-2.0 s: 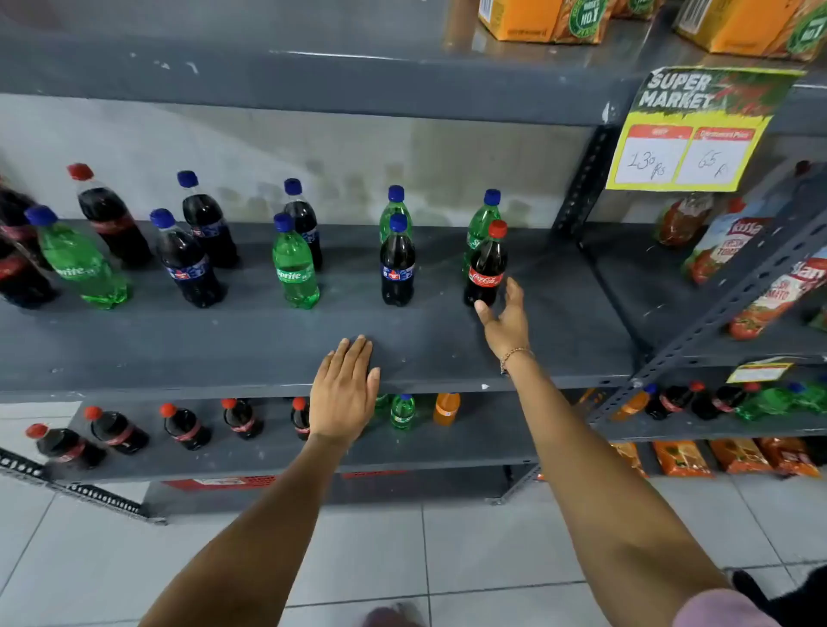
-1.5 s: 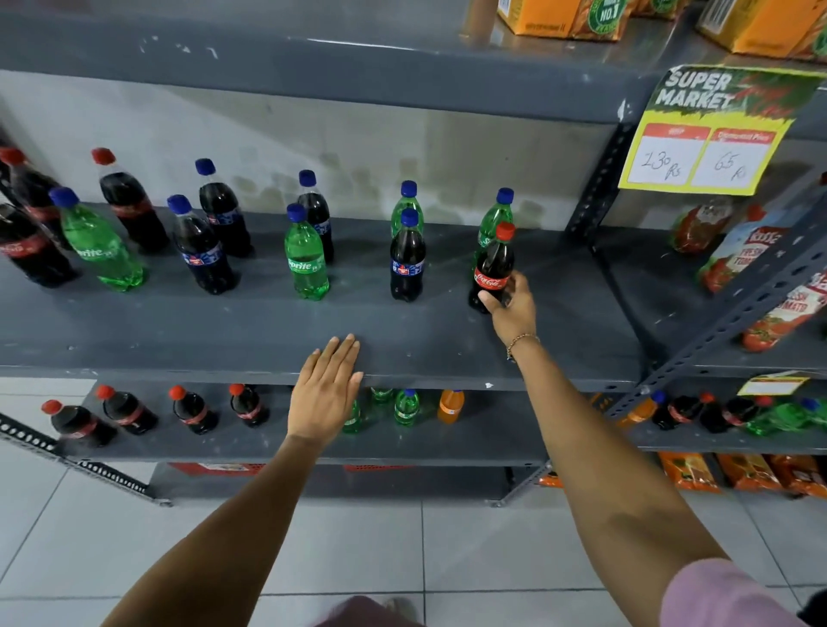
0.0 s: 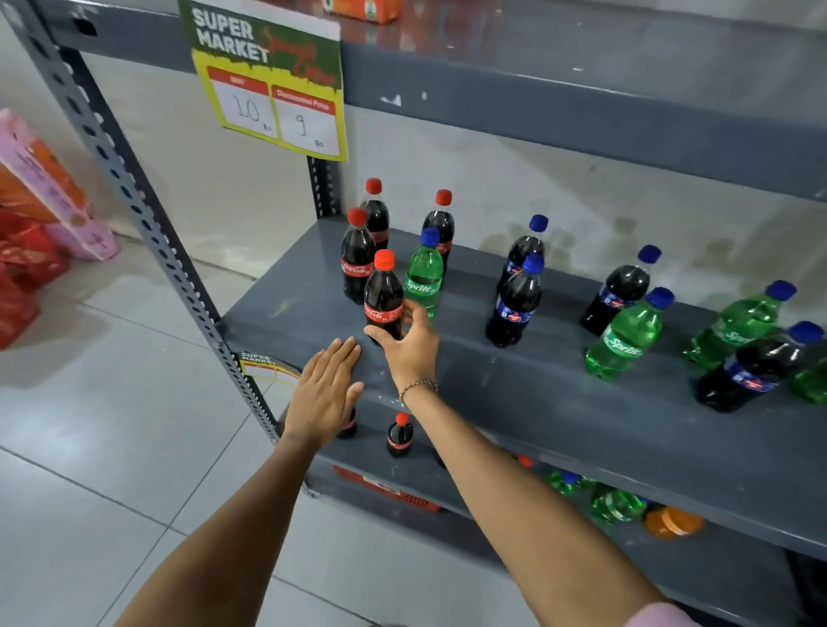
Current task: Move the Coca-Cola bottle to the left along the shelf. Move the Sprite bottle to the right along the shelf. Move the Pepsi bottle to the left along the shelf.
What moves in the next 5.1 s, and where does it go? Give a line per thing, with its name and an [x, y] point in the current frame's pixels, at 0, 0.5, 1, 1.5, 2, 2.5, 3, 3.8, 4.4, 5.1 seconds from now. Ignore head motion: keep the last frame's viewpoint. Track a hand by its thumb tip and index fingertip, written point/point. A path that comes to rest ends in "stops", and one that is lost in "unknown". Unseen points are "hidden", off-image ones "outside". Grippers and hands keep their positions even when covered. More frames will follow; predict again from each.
green Sprite bottle: [424, 275] [424, 275] [444, 302] [553, 369] [780, 431] outside outside outside stops
Pepsi bottle with blue cap: [755, 370] [755, 370] [755, 370] [755, 370] [755, 370] [755, 370] [755, 370] [755, 370] [687, 389] [575, 343]
left hand: [361, 374]/[352, 353] [360, 372]/[352, 352] [368, 379]/[365, 353] [498, 425]/[482, 395] [648, 476]/[620, 440] [663, 476]/[624, 442] [655, 473]/[622, 438] [645, 476]/[611, 438] [520, 436]/[491, 400] [442, 409]/[428, 376]
right hand: [365, 328]/[397, 307] [412, 311]/[441, 292] [432, 332]/[452, 307] [549, 402]/[572, 372] [766, 466]/[792, 439] outside outside [745, 408]/[782, 377] [681, 422]/[699, 390] [560, 372]/[589, 348]

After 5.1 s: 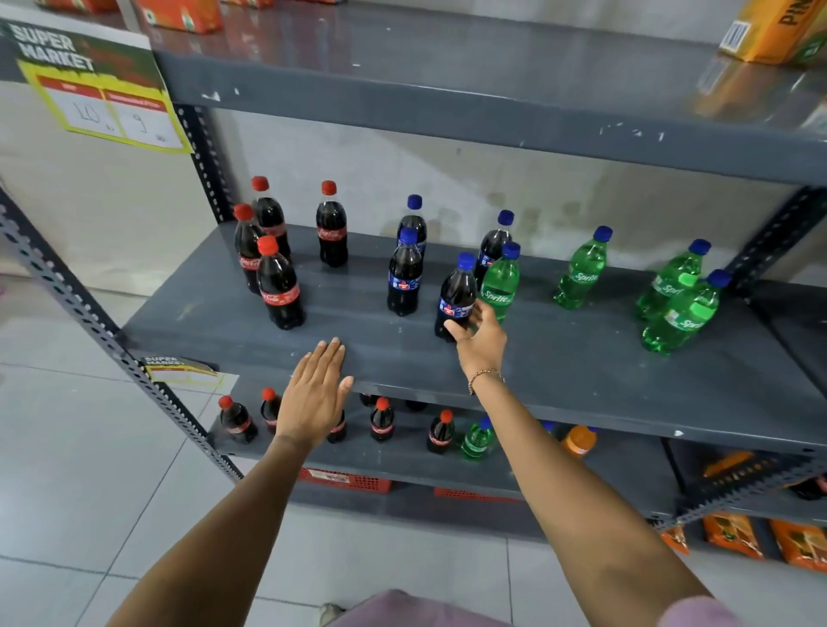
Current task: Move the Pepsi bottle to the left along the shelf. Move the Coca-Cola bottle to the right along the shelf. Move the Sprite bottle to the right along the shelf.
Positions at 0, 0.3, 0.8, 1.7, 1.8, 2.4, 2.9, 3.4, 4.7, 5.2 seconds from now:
Coca-Cola bottle with red cap: [279, 286] [279, 286] [279, 286] [321, 262] stops
green Sprite bottle: [499, 282] [499, 282] [499, 282] [499, 282] [499, 282] [499, 282] [499, 282] [497, 290] [595, 301] [595, 303]
left hand: [348, 375]/[336, 350] [326, 374]/[314, 351] [254, 355]/[247, 334] [256, 360]/[254, 343] [257, 360]/[255, 341] [320, 364]/[320, 344] [369, 379]/[357, 361] [376, 374]/[358, 357] [455, 386]/[434, 370] [454, 386]/[435, 367]
right hand: [447, 326]/[468, 302] [446, 348]/[457, 342] [279, 325]/[306, 296] [323, 295]/[330, 265] [321, 293]/[330, 265] [420, 320]/[422, 324] [488, 313]/[520, 302] [483, 316]/[507, 299] [580, 328]/[603, 308] [535, 342]/[551, 331]

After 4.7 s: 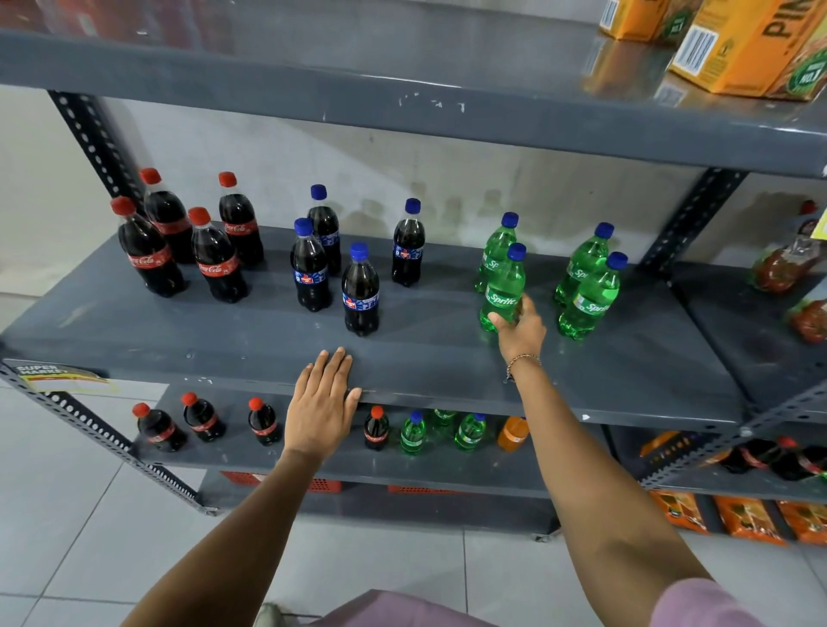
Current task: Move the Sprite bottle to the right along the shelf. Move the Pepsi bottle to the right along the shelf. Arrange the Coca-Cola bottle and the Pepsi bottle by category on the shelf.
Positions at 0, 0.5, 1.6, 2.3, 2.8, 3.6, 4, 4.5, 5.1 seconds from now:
Pepsi bottle with blue cap: [360, 292] [360, 292] [406, 275] stops
left hand: [355, 382]/[342, 365] [354, 382]/[343, 362] [327, 380]/[316, 357] [175, 307]/[134, 293] [176, 285]/[150, 268] [224, 292]/[196, 287] [231, 287]/[211, 272] [298, 313]/[271, 295] [315, 302]/[295, 285]
right hand: [490, 317]/[514, 295] [442, 332]/[459, 321] [399, 308]/[414, 291] [237, 311]/[257, 294] [211, 296]/[235, 271] [294, 308]/[325, 311] [296, 300]/[321, 282] [369, 322]/[398, 322] [387, 308]/[414, 291]

